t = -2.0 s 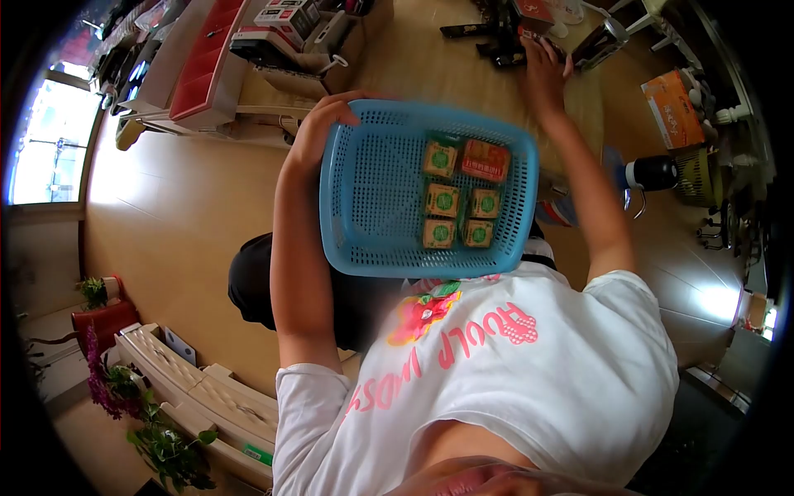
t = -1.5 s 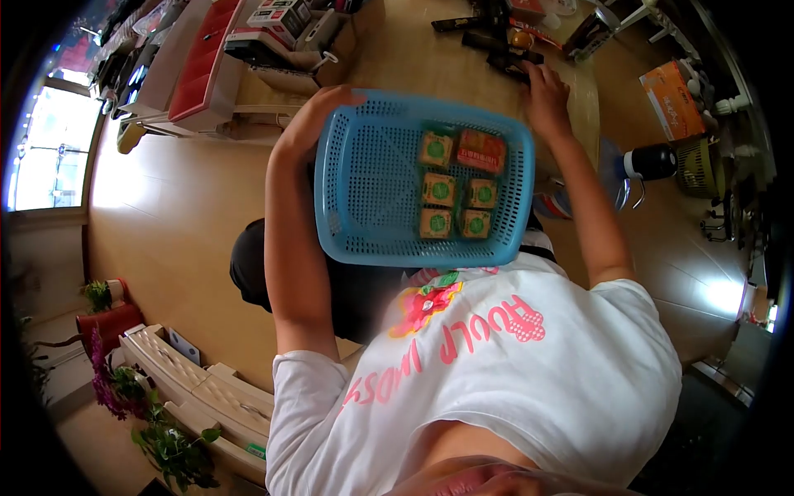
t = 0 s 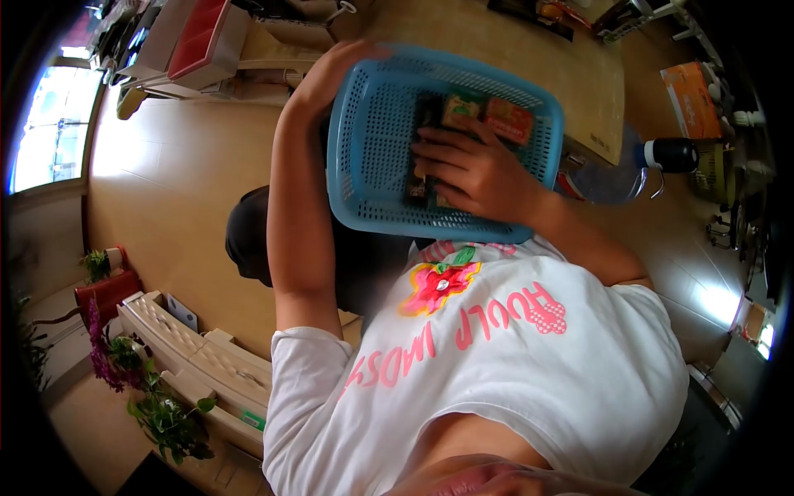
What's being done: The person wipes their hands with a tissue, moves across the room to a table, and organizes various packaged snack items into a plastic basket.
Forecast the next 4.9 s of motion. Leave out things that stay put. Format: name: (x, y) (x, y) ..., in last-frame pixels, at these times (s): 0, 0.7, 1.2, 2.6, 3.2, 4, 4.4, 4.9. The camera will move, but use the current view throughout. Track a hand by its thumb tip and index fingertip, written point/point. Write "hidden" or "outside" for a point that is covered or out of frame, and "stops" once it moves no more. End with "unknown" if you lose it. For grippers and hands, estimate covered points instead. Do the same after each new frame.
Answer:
blue plastic basket: (444, 145) (443, 152) (441, 145) (489, 72) stops
long black sachet: (423, 149) (469, 61) stops
long black sachet: (527, 17) (520, 12) outside (461, 46) stops
long black sachet: outside outside outside outside outside outside (429, 34) (427, 42)
left hand: (376, 45)/(392, 59) (370, 72)/(396, 63) (347, 70)/(385, 59) outside outside outside (436, 33)/(440, 27) (450, 47)/(437, 35)
right hand: (448, 186)/(423, 166) (546, 32)/(542, 12) outside (547, 229)/(533, 240) (461, 227)/(466, 215) (439, 165)/(444, 169) (437, 192)/(440, 193) (438, 212)/(439, 205)

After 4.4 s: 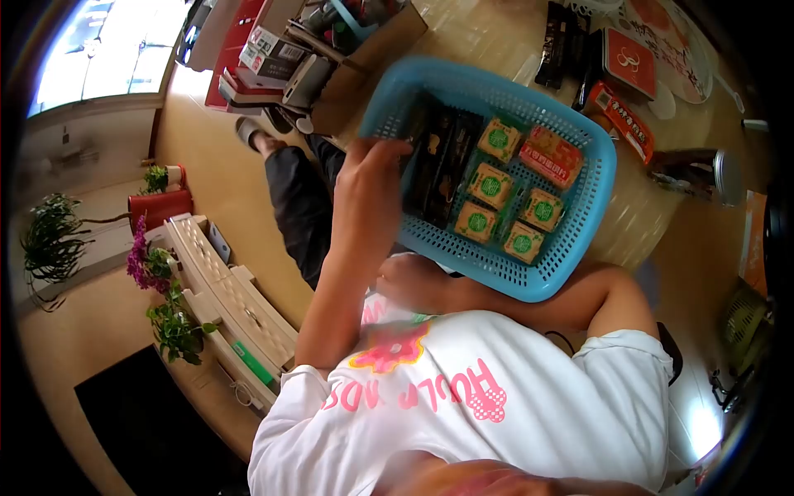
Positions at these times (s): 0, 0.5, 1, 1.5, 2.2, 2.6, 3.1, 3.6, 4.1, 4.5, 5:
long black sachet: (552, 46) (552, 46) (552, 46) (552, 46) (557, 52) (551, 49) (448, 120) (451, 147) stops
left hand: (391, 158)/(401, 147) (420, 162)/(411, 144) (427, 162)/(430, 125) (426, 170)/(437, 134) (550, 46)/(536, 8) (554, 52)/(531, 33) (452, 167)/(430, 122) (456, 181)/(440, 140) stops
right hand: (378, 283)/(386, 281) (375, 297)/(380, 290) (389, 300)/(395, 289) (387, 304)/(392, 287) (390, 295)/(397, 290) stops

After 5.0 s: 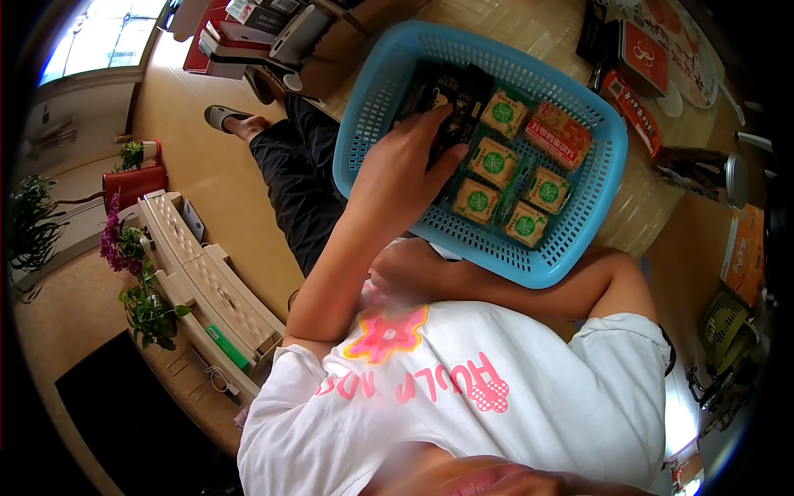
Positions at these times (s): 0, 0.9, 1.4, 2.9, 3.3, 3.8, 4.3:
long black sachet: (459, 117) (460, 116) (460, 115) (457, 116) (463, 120) (460, 129) (451, 136)
left hand: (463, 150)/(445, 107) (464, 152)/(445, 108) (464, 153)/(444, 107) (447, 145)/(441, 123) (447, 145)/(440, 130) (447, 144)/(442, 132) (445, 144)/(438, 120)

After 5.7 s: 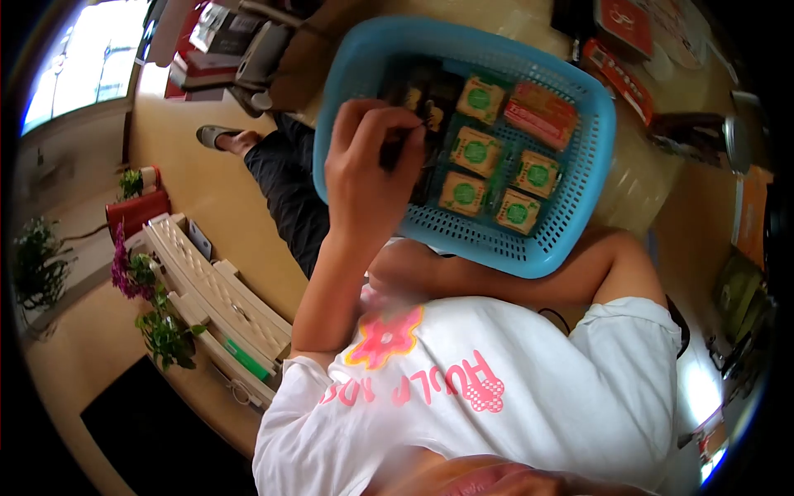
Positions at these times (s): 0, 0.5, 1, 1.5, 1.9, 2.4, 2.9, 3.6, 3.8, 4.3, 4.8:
long black sachet: (579, 35) (579, 35) (589, 39) (600, 45) (610, 51) (516, 73) (349, 122) (369, 112) (375, 111) (381, 112) (383, 107)
left hand: (416, 132)/(409, 120) (566, 93)/(586, 86) (612, 66)/(606, 54) (608, 70)/(598, 52) (614, 62)/(624, 38) (473, 141)/(499, 125) (343, 139)/(326, 119) (352, 142)/(364, 117) (357, 147)/(373, 108) (380, 142)/(384, 109) (382, 140)/(393, 105)
right hand: (373, 276)/(378, 271) (383, 274)/(402, 277) (373, 268)/(398, 273) (378, 269)/(394, 271) (380, 267)/(397, 271) (382, 266)/(395, 265) (382, 275)/(391, 274) (383, 273)/(388, 270) (382, 274)/(393, 270) stops

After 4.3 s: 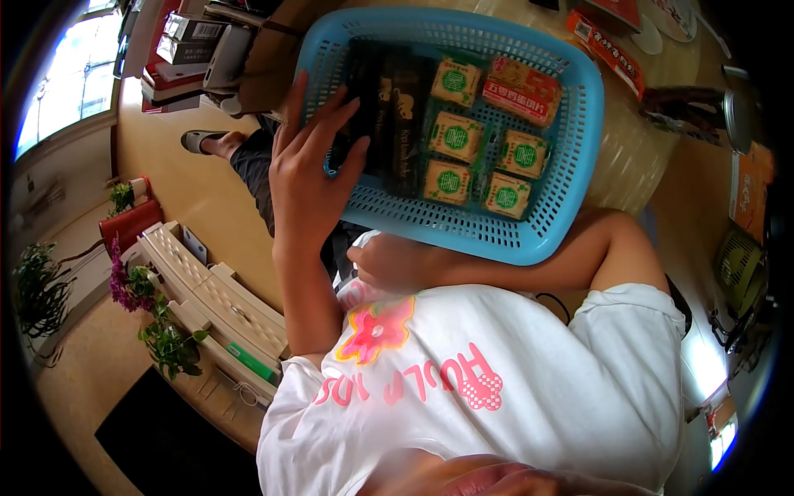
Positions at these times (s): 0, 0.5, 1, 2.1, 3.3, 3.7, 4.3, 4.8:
left hand: (353, 137)/(354, 102) (356, 135)/(363, 97) (359, 135)/(357, 102) (350, 145)/(364, 97) (373, 132)/(374, 102) (395, 141)/(407, 105) (398, 133)/(410, 106) (545, 54)/(564, 38)
right hand: (372, 269)/(383, 264) (375, 269)/(384, 264) (378, 272)/(385, 265) (373, 271)/(382, 264) (373, 266)/(380, 265) (374, 249)/(383, 245) (368, 245)/(378, 242) (362, 244)/(374, 244)

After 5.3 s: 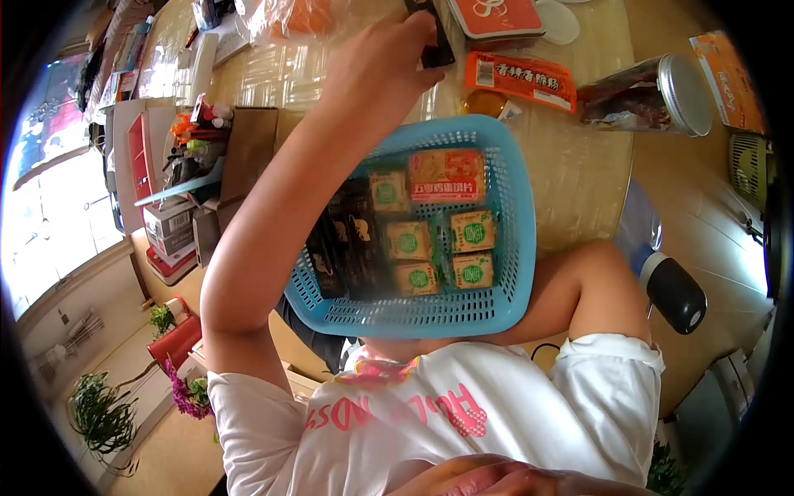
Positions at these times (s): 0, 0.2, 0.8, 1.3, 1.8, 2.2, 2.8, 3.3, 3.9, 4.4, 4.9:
long black sachet: (431, 31) (431, 20) (289, 210) (344, 237) stops
left hand: (436, 57)/(428, 39) (442, 59)/(436, 40) (267, 290)/(251, 303) (345, 307)/(336, 316) (267, 321)/(257, 324) (301, 310)/(294, 323) (290, 291)/(275, 314) (268, 328)/(265, 352) (296, 362)/(275, 361) (411, 390)/(411, 387) (409, 393)/(411, 390)
right hand: (373, 331)/(385, 330) (375, 335)/(386, 334) (393, 348)/(400, 343) (386, 359)/(388, 350) (380, 356)/(381, 352) (380, 353)/(380, 348) (370, 341)/(368, 336) (377, 343)/(374, 339) (372, 339)/(373, 338) unknown

